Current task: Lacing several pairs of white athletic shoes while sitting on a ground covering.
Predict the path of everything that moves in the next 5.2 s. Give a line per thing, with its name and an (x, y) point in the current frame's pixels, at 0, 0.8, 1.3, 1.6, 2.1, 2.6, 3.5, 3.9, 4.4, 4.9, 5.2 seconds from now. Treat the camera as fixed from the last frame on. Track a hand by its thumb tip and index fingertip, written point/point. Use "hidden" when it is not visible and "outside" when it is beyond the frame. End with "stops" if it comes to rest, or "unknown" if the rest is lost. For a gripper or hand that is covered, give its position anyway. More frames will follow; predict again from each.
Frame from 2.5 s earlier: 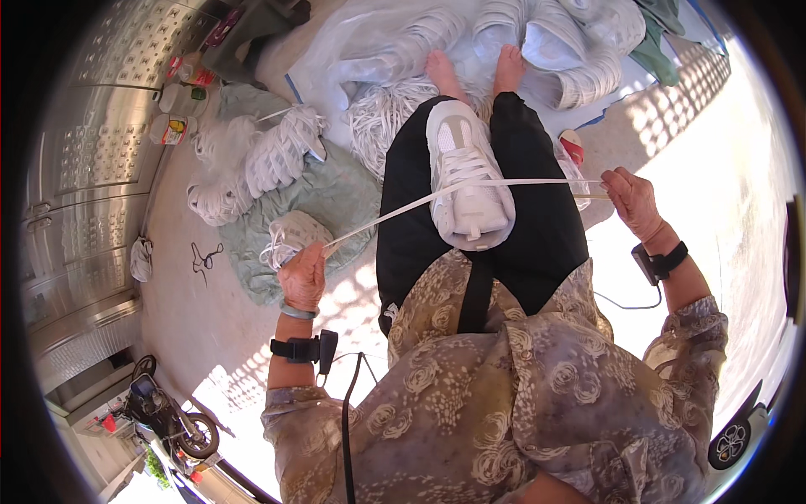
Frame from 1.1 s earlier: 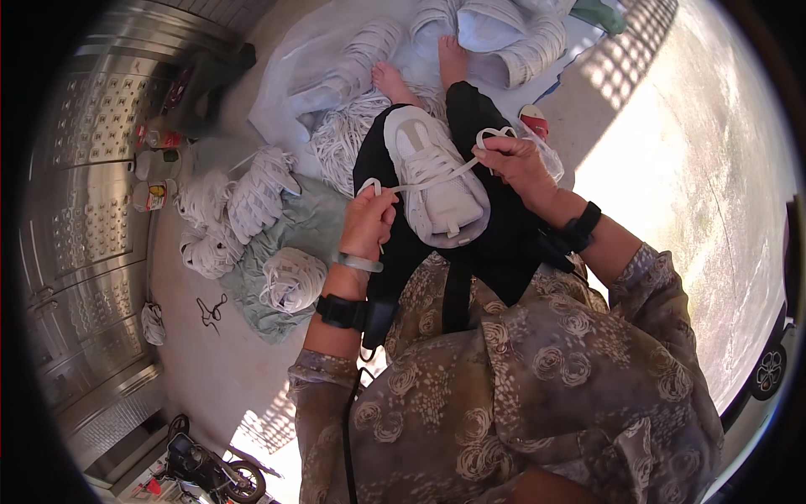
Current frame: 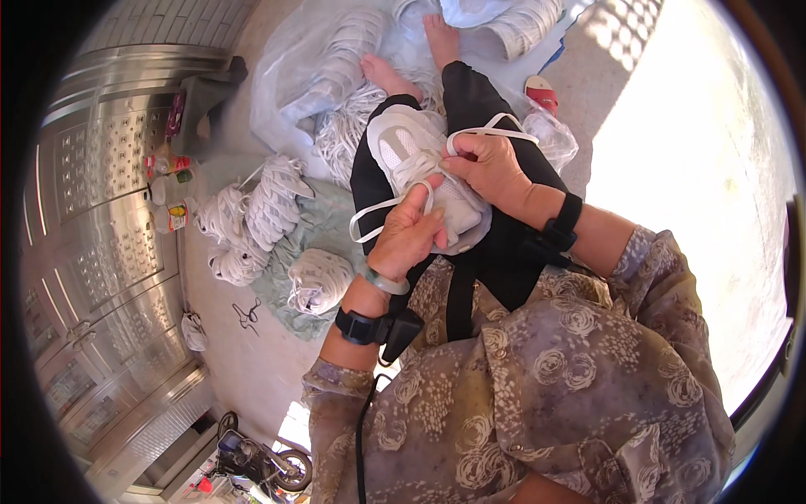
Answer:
white shoelace: (431, 166) (420, 185) (414, 184) (419, 178) (417, 173) (415, 170) (420, 174) (422, 176) (431, 168) (437, 166) (439, 165)
left hand: (441, 208)/(441, 180) (346, 200)/(363, 185) (404, 206)/(411, 212) (403, 191)/(409, 199) (419, 197)/(406, 206) (420, 209)/(411, 186) (489, 194)/(490, 190) (445, 210)/(447, 207) (424, 216)/(420, 212) (425, 209)/(420, 204) (423, 206)/(421, 204)
right hand: (446, 161)/(457, 160) (399, 236)/(422, 246) (432, 216)/(438, 210) (443, 201)/(432, 191) (442, 194)/(433, 186) (431, 198)/(431, 193) (526, 202)/(517, 199) (480, 207)/(480, 197) (461, 202)/(474, 176) stops

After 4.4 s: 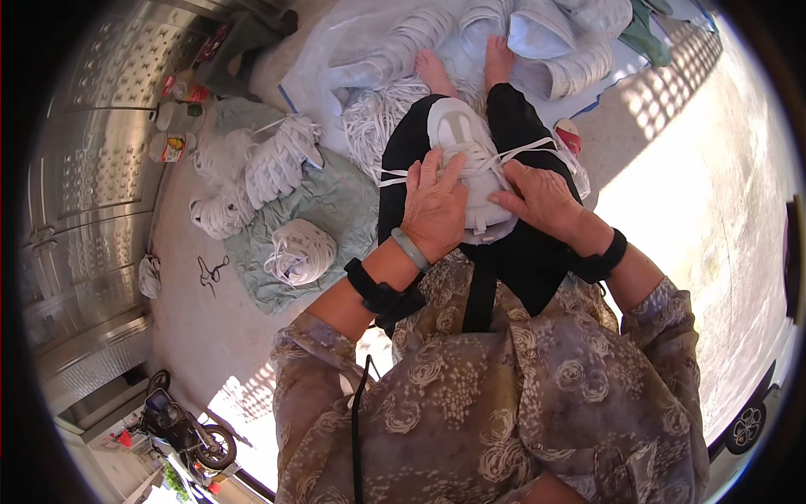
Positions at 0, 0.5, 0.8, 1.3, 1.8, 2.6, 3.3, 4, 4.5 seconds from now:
left hand: (460, 202)/(456, 198) (462, 197)/(457, 191) (459, 195)/(456, 193) (456, 196)/(457, 194) (464, 192)/(466, 183) (456, 173)/(455, 165) (463, 170)/(462, 161) (425, 148)/(435, 147) (455, 174)/(452, 172)
right hand: (497, 199)/(514, 181) (495, 196)/(508, 178) (498, 198)/(509, 180) (497, 199)/(512, 184) (493, 189)/(496, 181) (559, 175)/(555, 171) (519, 186)/(521, 180) (659, 185)/(661, 190) (576, 188)/(582, 172)

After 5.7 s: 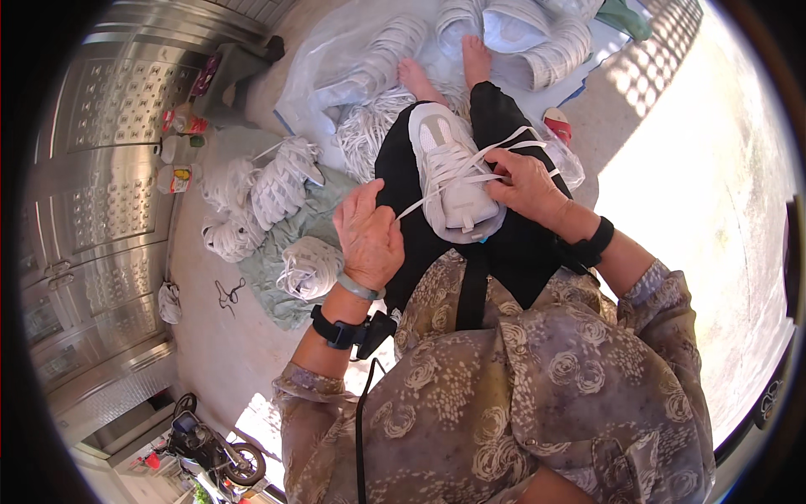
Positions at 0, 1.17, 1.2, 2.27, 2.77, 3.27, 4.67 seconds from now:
white athletic shoe upper: (453, 173) (451, 175) (452, 176) (438, 183) (439, 182) (449, 173) (453, 172)
white shoelace: (455, 170) (450, 173) (451, 173) (439, 193) (455, 176) (479, 170) (452, 161)
left hand: (387, 228)/(384, 225) (427, 227)/(418, 227) (423, 233)/(415, 233) (412, 272)/(416, 252) (417, 202)/(420, 199) (451, 209)/(441, 191) (451, 201)/(446, 198)
right hand: (494, 186)/(491, 165) (488, 171)/(482, 165) (487, 173)/(480, 165) (433, 183)/(444, 197) (688, 2)/outside unknown

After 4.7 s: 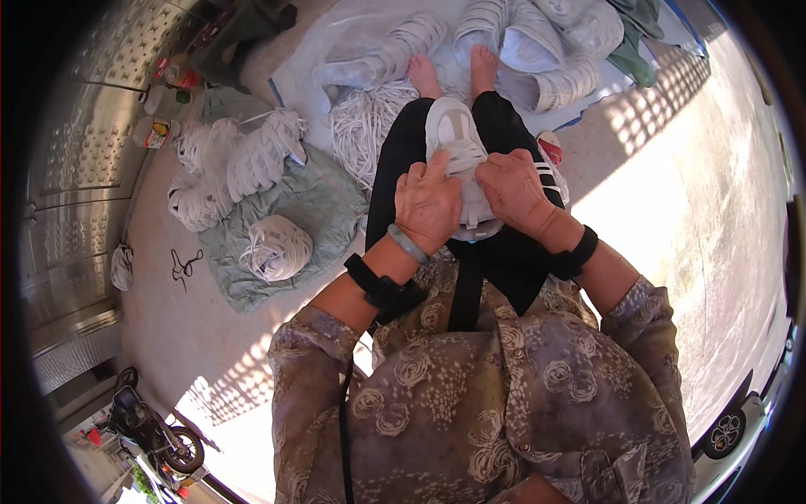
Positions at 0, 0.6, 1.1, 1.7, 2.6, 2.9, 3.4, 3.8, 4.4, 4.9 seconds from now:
white shoelace: (463, 157) (468, 158) (464, 156) (463, 157) (466, 159) (480, 166) (470, 174) (472, 171) (458, 179) (463, 177)
left hand: (455, 196)/(450, 193) (451, 189)/(455, 178) (452, 187)/(456, 176) (452, 188)/(456, 177) (459, 186)/(456, 178) (463, 180)/(458, 175) (329, 225)/(324, 219) (422, 189)/(422, 182) (264, 240)/(268, 235) (244, 257)/(244, 250)
right hand: (487, 186)/(485, 182) (491, 186)/(493, 178) (484, 188)/(482, 179) (482, 183)/(481, 177) (475, 183)/(476, 179) (521, 184)/(517, 174) (550, 136)/(550, 129) (553, 139)/(551, 133) (519, 193)/(516, 178) (628, 168)/(627, 163)

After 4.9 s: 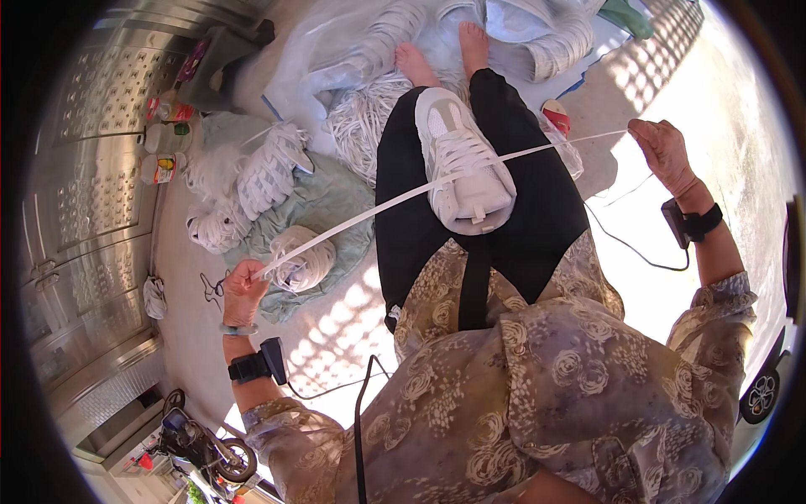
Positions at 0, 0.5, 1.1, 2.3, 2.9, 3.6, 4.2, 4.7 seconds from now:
white shoelace: (461, 170) (461, 170) (466, 156) (463, 162) (460, 158) (457, 149) stops
left hand: (264, 279)/(263, 272) (217, 275)/(222, 275) (479, 192)/(483, 194) (403, 168)/(414, 176) (434, 173)/(433, 173) (451, 169)/(438, 163) (457, 203)/(439, 171) (442, 196)/(436, 174)
right hand: (637, 133)/(635, 127) (719, 89)/(718, 82) (503, 154)/(501, 163) (494, 153)/(503, 151) (496, 166)/(502, 156) (475, 182)/(462, 173) (467, 181)/(462, 177) (476, 185)/(475, 183)

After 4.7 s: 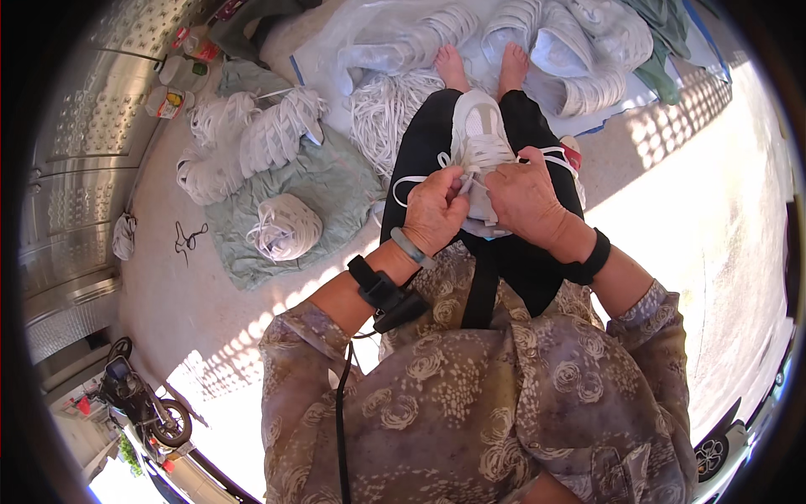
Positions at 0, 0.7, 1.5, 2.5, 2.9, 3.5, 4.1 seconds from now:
white shoelace: (484, 156) (516, 158) (512, 165) (482, 178) (485, 178) (488, 180) (494, 175)
left hand: (462, 195)/(462, 172) (506, 183)/(508, 173) (480, 202)/(481, 200) (426, 173)/(429, 158) (419, 153)/(419, 151) (421, 143)/(430, 150) (467, 186)/(460, 175)
right hand: (498, 192)/(497, 190) (532, 192)/(537, 178) (524, 189)/(522, 174) (528, 180)/(530, 177) (527, 160)/(532, 157) (529, 194)/(535, 193) (655, 199)/(652, 206)

